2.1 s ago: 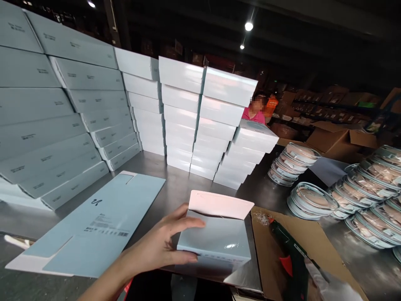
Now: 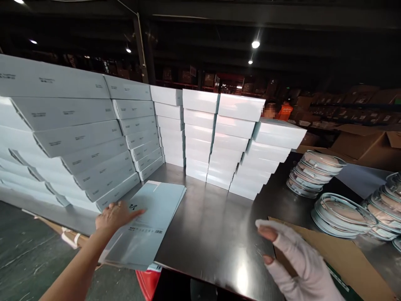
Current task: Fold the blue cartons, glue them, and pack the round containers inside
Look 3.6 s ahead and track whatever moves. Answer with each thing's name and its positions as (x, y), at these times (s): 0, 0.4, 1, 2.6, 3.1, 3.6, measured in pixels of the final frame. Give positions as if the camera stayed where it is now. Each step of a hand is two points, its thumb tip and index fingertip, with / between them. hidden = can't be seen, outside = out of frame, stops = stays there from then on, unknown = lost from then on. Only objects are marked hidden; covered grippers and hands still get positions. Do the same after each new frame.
light blue carton: (141, 222) (174, 237) (226, 287) (228, 284) (226, 274) (224, 286)
green hot glue gun: (338, 283) (338, 283) (338, 283) (361, 300) outside outside
left hand: (145, 201)/(127, 210) (153, 216)/(144, 211) outside/(215, 270) (207, 290)/(215, 258) (216, 296)/(224, 261) (204, 286)/(207, 254)
right hand: (268, 253)/(261, 231) (252, 262)/(258, 243) (253, 286)/(254, 250) outside unknown

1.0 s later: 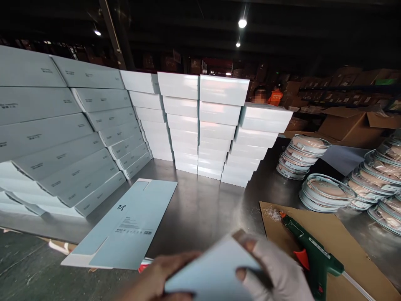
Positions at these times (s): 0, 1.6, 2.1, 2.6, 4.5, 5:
light blue carton: (213, 276) (220, 269) (216, 260) (215, 271) hidden (203, 227)
clear round container: (328, 188) (328, 188) (328, 188) (328, 188) (328, 188) (297, 196)
green hot glue gun: (313, 251) (340, 267) (319, 272) (298, 277) (322, 255) (322, 255)
left hand: (194, 294)/(205, 259) (201, 276)/(207, 246) (208, 281)/(215, 248) (196, 273)/(200, 243) unknown
right hand: (242, 269)/(241, 236) (329, 294)/(306, 288) unknown

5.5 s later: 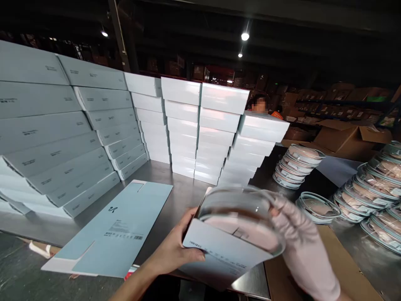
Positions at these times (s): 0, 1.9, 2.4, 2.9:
light blue carton: (222, 255) (223, 242) (221, 245) (220, 245)
green hot glue gun: hidden (244, 256) (287, 260) (310, 269)
left hand: (206, 259)/(206, 211) (220, 252)/(223, 224) (210, 246)/(212, 223) (200, 262)/(210, 231)
right hand: (271, 206)/(262, 200) (234, 271)/(238, 276) (269, 268)/(266, 270) (314, 264)/(311, 254)

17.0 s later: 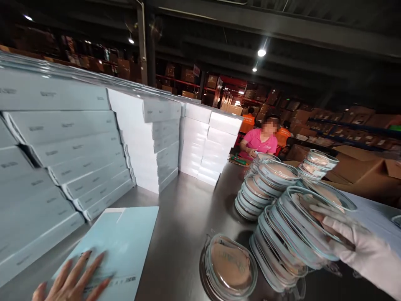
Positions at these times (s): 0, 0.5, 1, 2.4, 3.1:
clear round container: hidden (336, 228) (349, 235) (349, 235) hidden

